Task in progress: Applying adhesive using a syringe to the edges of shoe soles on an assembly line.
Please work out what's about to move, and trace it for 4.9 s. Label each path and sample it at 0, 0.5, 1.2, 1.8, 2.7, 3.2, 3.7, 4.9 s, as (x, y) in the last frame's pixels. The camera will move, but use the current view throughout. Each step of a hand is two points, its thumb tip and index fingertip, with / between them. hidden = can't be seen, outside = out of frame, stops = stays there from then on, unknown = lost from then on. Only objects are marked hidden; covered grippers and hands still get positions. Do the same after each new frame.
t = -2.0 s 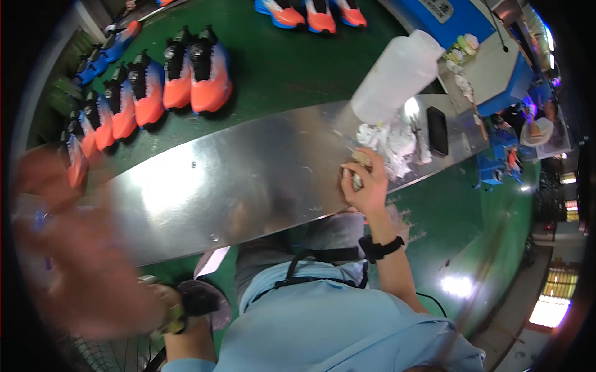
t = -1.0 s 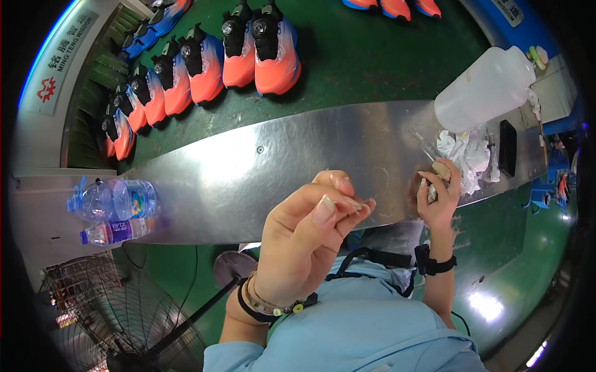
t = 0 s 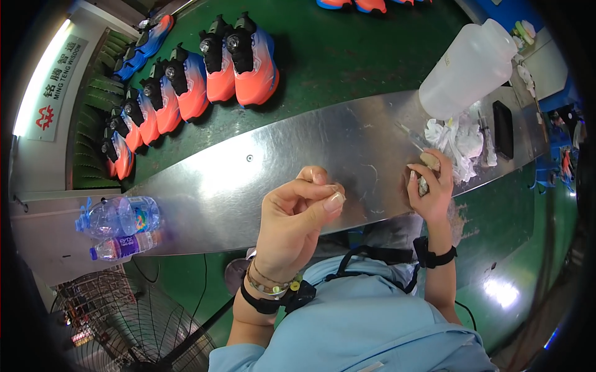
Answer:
coral and blue sneaker: (371, 6) (371, 6) (371, 6) (371, 6) (371, 6) (371, 6) (371, 6) outside
left hand: (333, 209)/(327, 200) (337, 206)/(330, 199) (331, 186)/(332, 195) (329, 179)/(338, 187) (364, 180)/(362, 179) (349, 177)/(341, 169) (356, 178)/(342, 166) (342, 0)/(346, 11)
right hand: (417, 175)/(417, 167) (417, 173)/(416, 166) (417, 176)/(418, 168) (414, 176)/(415, 169) (415, 175)/(417, 167) (417, 174)/(418, 167) (419, 173)/(420, 167) (414, 192)/(420, 178)

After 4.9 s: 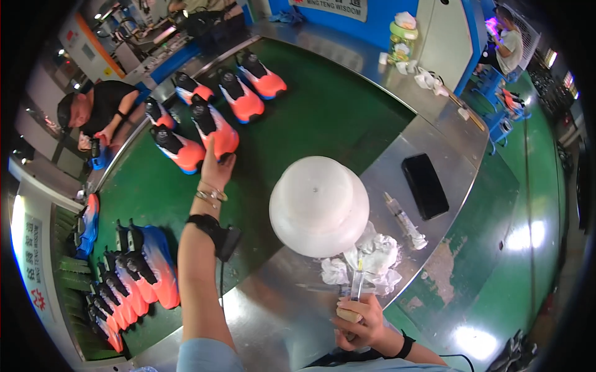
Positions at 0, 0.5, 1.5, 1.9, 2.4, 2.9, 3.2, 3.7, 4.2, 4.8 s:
glue syringe with beige rubber block and rag: (352, 305) (380, 303) outside outside outside (291, 371) (303, 371) (304, 359) (289, 352) (300, 370)
coral and blue sneaker: (214, 127) (223, 294) outside outside outside (223, 353) (224, 341) (228, 328) (244, 349) (250, 361)
left hand: (210, 141)/(222, 144) (209, 334)/(218, 326) outside outside outside/(175, 338) (160, 342)/(156, 311) (153, 318)/(156, 300) (159, 310)/(170, 309) outside outside/(287, 371)
right hand: (338, 329)/(335, 320) (372, 326)/(367, 323) outside outside outside outside outside (339, 362)/outside (315, 349)/(312, 371) (335, 359)/outside

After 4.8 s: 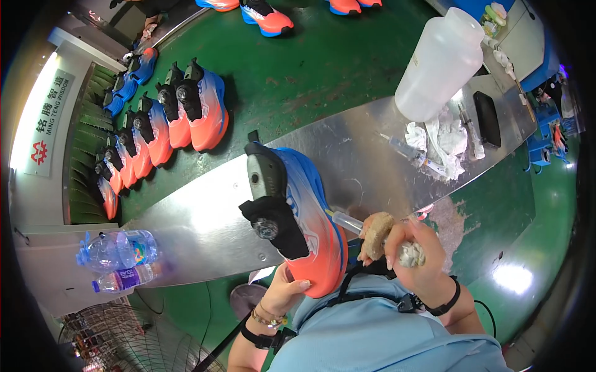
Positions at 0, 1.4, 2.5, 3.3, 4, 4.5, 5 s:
glue syringe with beige rubber block and rag: (366, 231) (412, 212) (455, 179) (455, 176) (449, 181) (446, 250) (434, 240)
coral and blue sneaker: (296, 216) (315, 141) (225, 78) (219, 82) stops
coral and blue sneaker: (266, 18) (266, 18) (266, 18) (263, 19) (305, 236) (390, 286) (382, 237)
left hand: (308, 283)/(314, 258) (357, 158)/(366, 154) (224, 114)/(231, 115) (261, 40)/(262, 45) (224, 208)/(230, 198) (349, 230)/(324, 173) (363, 229)/(348, 170)
right hand: (417, 215)/(391, 265) (446, 257)/(408, 269) (467, 199)/(441, 205) (463, 195)/(447, 199) (450, 190)/(436, 196) (525, 277)/(458, 303) (527, 238)/(467, 295)

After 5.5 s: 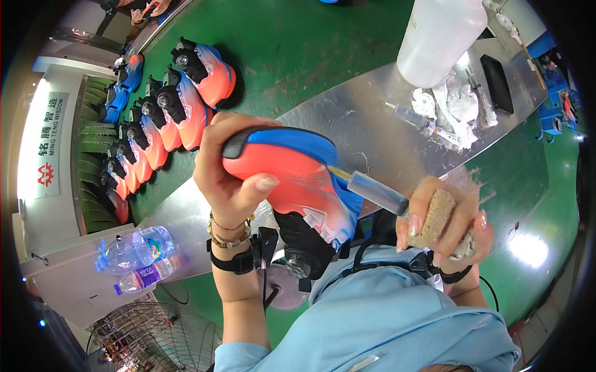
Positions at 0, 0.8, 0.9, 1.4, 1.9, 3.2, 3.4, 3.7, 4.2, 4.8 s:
glue syringe with beige rubber block and rag: (403, 206) (393, 211) (392, 208) (375, 190) (381, 199) (439, 194) (437, 189) (432, 190) (459, 188) (469, 146)
coral and blue sneaker: (293, 186) (284, 173) (280, 172) (282, 180) (322, 202) (334, 144) (338, 129) (336, 122) (333, 113) (229, 48)
left hand: (288, 183)/(253, 119) (208, 115)/(215, 102) (207, 117)/(215, 107) (211, 192)/(225, 194) (327, 264)/(322, 236) (391, 151)/(391, 127) (386, 136)/(391, 126) (381, 125)/(389, 119) (356, 123)/(371, 129) (253, 71)/(273, 69)
right hand: (503, 214)/(436, 266) (447, 205)/(418, 251) (445, 204)/(417, 249) (422, 185)/(392, 230) (433, 188)/(400, 225) (491, 237)/(442, 253) (477, 239)/(435, 251) (465, 243)/(429, 248) (469, 243)/(444, 239) (477, 166)/(456, 172)

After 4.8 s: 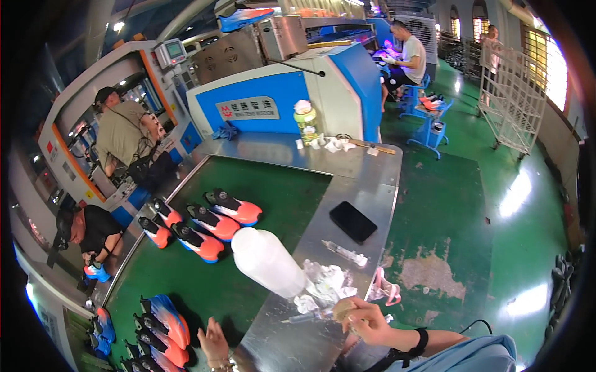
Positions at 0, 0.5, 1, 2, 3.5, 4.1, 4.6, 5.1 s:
glue syringe with beige rubber block and rag: (339, 312) (343, 300) (347, 305) outside (314, 368) (292, 371) outside (326, 366)
coral and blue sneaker: (197, 242) (193, 244) (220, 328) outside outside outside outside outside
left hand: (194, 329)/(207, 321) (197, 257)/(206, 258) outside outside (179, 361)/(183, 354) outside outside outside/(300, 355)
right hand: (352, 320)/(346, 331) (358, 312)/(354, 322) (363, 315)/(356, 328) (392, 346)/outside (333, 345)/outside (310, 356)/outside (320, 357)/outside (358, 345)/outside

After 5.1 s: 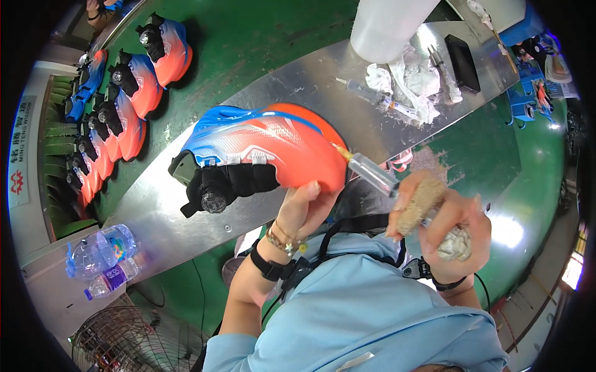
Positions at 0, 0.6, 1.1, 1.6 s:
glue syringe with beige rubber block and rag: (396, 189) (393, 169) (372, 173) (431, 146)
coral and blue sneaker: (265, 153) (271, 122) (264, 102) (244, 60)
left hand: (312, 185)/(321, 147) (317, 124)/(322, 107) (306, 102)/(324, 98) (261, 68)/(277, 70)
right hand: (486, 195)/(426, 259) (464, 204)/(402, 235) (412, 236)/(377, 236) (461, 204)/(419, 202)

